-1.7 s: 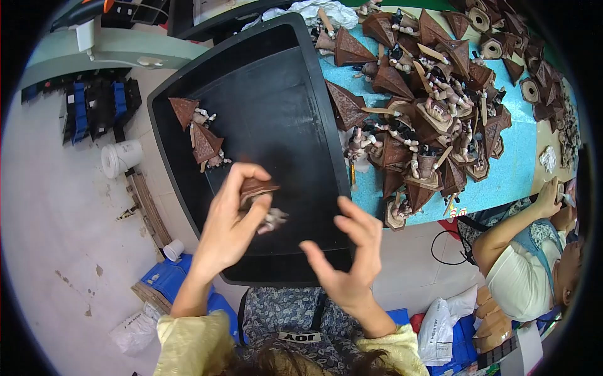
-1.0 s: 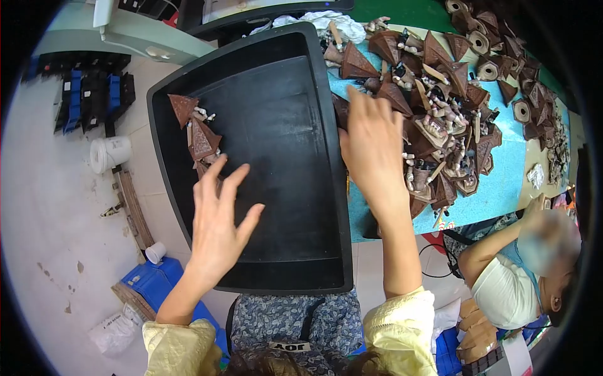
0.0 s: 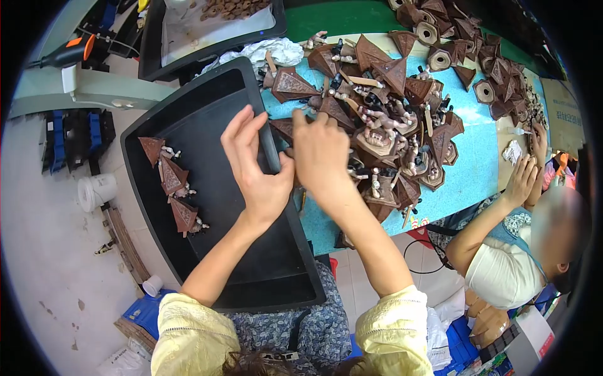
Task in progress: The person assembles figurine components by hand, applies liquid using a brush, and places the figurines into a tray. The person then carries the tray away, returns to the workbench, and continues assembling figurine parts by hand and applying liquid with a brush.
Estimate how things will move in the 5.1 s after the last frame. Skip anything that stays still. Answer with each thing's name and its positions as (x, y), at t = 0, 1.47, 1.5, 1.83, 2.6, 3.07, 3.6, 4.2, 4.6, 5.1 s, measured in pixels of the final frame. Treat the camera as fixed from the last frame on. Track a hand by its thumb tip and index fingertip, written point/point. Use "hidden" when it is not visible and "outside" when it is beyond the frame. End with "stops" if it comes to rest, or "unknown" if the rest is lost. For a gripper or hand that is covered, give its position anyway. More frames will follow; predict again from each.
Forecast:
brown pyramid-headed figurine: (285, 132) (263, 191) (266, 188) (266, 201) (198, 240) stops
brown pyramid-headed figurine: (338, 175) (338, 175) (338, 175) (338, 175) (338, 175) (310, 177) (301, 218) (289, 227) (272, 239) (228, 237)
left hand: (280, 154)/(265, 113) (223, 159)/(265, 141) (222, 160)/(265, 138) (249, 198)/(267, 169) (216, 266)/(202, 232) (255, 250)/(248, 224) (268, 187)/(300, 184) (260, 208)/(289, 181) (266, 238)/(261, 212) (238, 249)/(218, 214)
right hand: (293, 145)/(306, 119) (276, 231)/(279, 207) (277, 235)/(274, 213) (268, 242)/(298, 231) (322, 197)/(326, 167) (332, 188)/(326, 178) (314, 249)/(334, 220) (294, 261)/(302, 245) (274, 274)/(290, 272) (321, 230)/(322, 222)

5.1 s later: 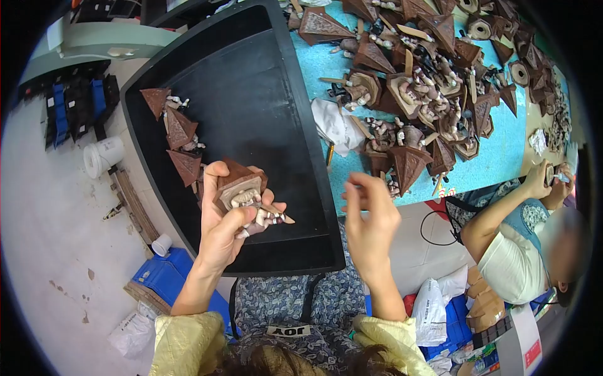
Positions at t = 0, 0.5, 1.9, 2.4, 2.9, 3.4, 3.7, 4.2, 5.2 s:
brown pyramid-headed figurine: (243, 196) (268, 192) (302, 184) (305, 186) (304, 187) (304, 188) (303, 187) (300, 185) (298, 186)
long wooden-handled brush: (331, 153) (348, 155) (388, 233) (395, 208) (388, 226) (398, 206) (389, 231) (397, 221) (398, 225)
left hand: (255, 211)/(232, 168) (281, 208)/(259, 165) (327, 208)/(299, 163) (326, 210)/(300, 165) unknown
right hand: (350, 190)/(353, 182) (357, 205)/(368, 211) (325, 213)/(338, 204) (339, 194)/(346, 186) (325, 215)/(333, 202) (330, 199)/(338, 197) (327, 201)/(339, 194) (327, 201)/(340, 193) (331, 209)/(339, 197)

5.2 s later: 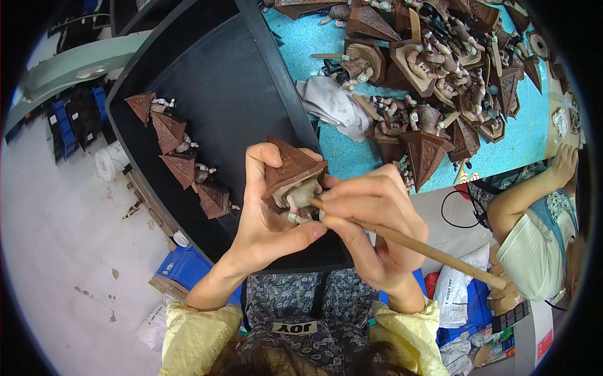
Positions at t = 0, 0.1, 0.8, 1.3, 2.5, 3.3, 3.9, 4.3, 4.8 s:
brown pyramid-headed figurine: (296, 182) (296, 182) (298, 182) (298, 182) (307, 183) (224, 232) (175, 280) (171, 293) (229, 220)
long wooden-handled brush: (407, 243) (408, 228) (416, 221) (420, 223) (431, 246) (331, 132) stops
left hand: (323, 230)/(279, 151) (322, 229)/(278, 152) (325, 228)/(282, 155) (323, 230)/(283, 157) (335, 235)/(297, 160) (242, 248)/(230, 228) (145, 268)/(154, 264) (143, 279)/(146, 280) (241, 232)/(236, 219)
right hand: (326, 218)/(333, 206) (330, 206)/(338, 193) (334, 204)/(348, 190) (328, 210)/(343, 198) (348, 203)/(358, 197) (332, 218)/(336, 205) (249, 259)/(244, 247) (262, 252)/(259, 240) (278, 242)/(276, 230)

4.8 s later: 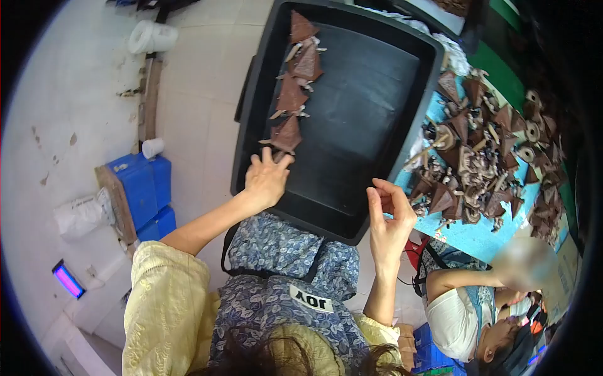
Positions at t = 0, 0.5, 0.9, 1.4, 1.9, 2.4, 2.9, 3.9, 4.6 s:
brown pyramid-headed figurine: (280, 157) (282, 171) (283, 181) stops
brown pyramid-headed figurine: (449, 88) (441, 79) (466, 131) (439, 155) (421, 160) (414, 154) (393, 137) (403, 157) (408, 159)
long wooden-handled brush: (420, 152) (420, 152) (420, 152) (420, 152) (420, 152) (420, 152) (440, 151) (438, 223) (447, 222)
left hand: (286, 172)/(289, 160) (362, 164)/(370, 135) (451, 139)/(488, 119) (439, 116)/(451, 142) (428, 124)/(439, 134) (421, 174)/(429, 140) (397, 156)/(401, 117) (401, 183)/(410, 147) (407, 185)/(417, 151)
right hand: (371, 190)/(376, 182) (447, 92)/(458, 79) (460, 152)/(494, 129) (444, 174)/(436, 161) (406, 183)/(434, 181) (393, 180)/(418, 185) (422, 157)/(430, 157) (411, 194)/(420, 186) (422, 191)/(427, 188)

